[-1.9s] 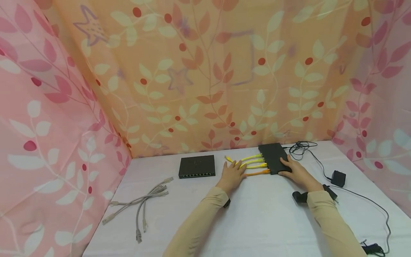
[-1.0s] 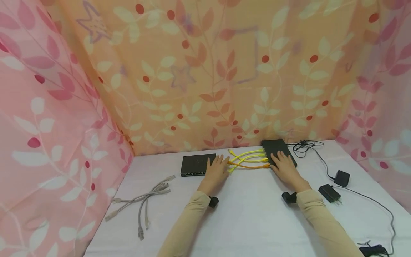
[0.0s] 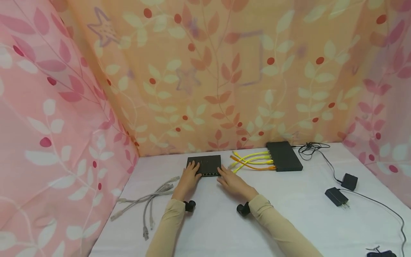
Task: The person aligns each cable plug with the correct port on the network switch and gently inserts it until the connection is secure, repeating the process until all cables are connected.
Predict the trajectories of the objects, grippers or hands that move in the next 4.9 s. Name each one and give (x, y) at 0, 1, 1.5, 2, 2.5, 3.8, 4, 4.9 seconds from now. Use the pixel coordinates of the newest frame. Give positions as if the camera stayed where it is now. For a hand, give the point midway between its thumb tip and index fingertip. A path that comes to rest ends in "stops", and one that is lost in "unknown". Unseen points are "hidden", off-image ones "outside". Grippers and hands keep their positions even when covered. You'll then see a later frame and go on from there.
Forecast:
black network switch: (204, 166) (205, 171) (205, 176) (207, 183) (207, 186) (209, 188) (211, 190) (220, 194)
left hand: (199, 170) (200, 175) (201, 182) (202, 189) (203, 194) (193, 180) (194, 181) (203, 183)
right hand: (217, 176) (218, 181) (220, 188) (222, 196) (223, 201) (223, 189) (225, 192) (237, 200)

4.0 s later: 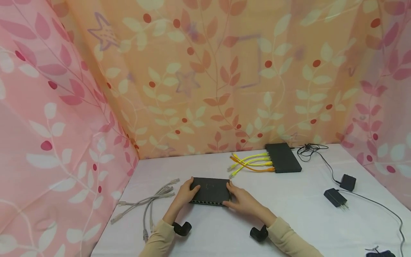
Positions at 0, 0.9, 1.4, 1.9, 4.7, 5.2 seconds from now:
black network switch: (211, 191) (219, 196) (231, 193) (236, 192) hidden hidden
left hand: (194, 182) (203, 185) (213, 185) (221, 187) unknown
right hand: (224, 194) (237, 202) (248, 198) (256, 196) unknown

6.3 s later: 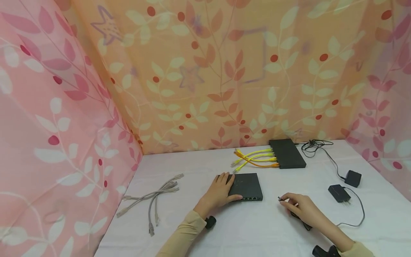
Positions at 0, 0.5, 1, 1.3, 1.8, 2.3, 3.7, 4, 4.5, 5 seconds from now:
right hand: (280, 203) (268, 207) (263, 206) (262, 205) (263, 203) (262, 203) (264, 203) (264, 201) (265, 190) (252, 182)

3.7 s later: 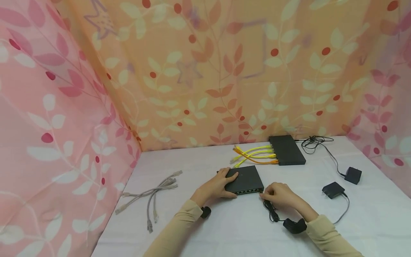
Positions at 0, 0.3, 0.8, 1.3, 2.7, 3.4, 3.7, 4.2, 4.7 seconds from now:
gray ethernet cable: (144, 194) (144, 194) (144, 194) (144, 194) (144, 194) (142, 198) (144, 201) (151, 207) (161, 206)
right hand: (263, 200) (263, 199) (264, 187) (251, 180) (252, 187) stops

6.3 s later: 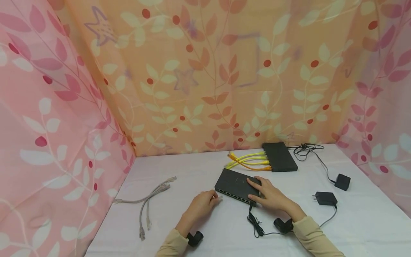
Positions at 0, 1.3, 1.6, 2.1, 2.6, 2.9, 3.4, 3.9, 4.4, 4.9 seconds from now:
gray ethernet cable: (195, 222) (223, 227) (226, 231) (228, 232) stops
left hand: (218, 201) (240, 206) (241, 207) (243, 207) (243, 205) (243, 204) (238, 204) (221, 194) (193, 186) (169, 186)

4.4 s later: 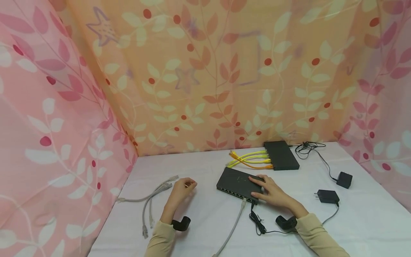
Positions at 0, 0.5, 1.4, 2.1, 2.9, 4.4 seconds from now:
gray ethernet cable: (145, 204) (145, 204) (150, 198) (151, 197) (160, 198) (181, 205)
left hand: (195, 185) (171, 185) (156, 191) (159, 187) (175, 187) (206, 195)

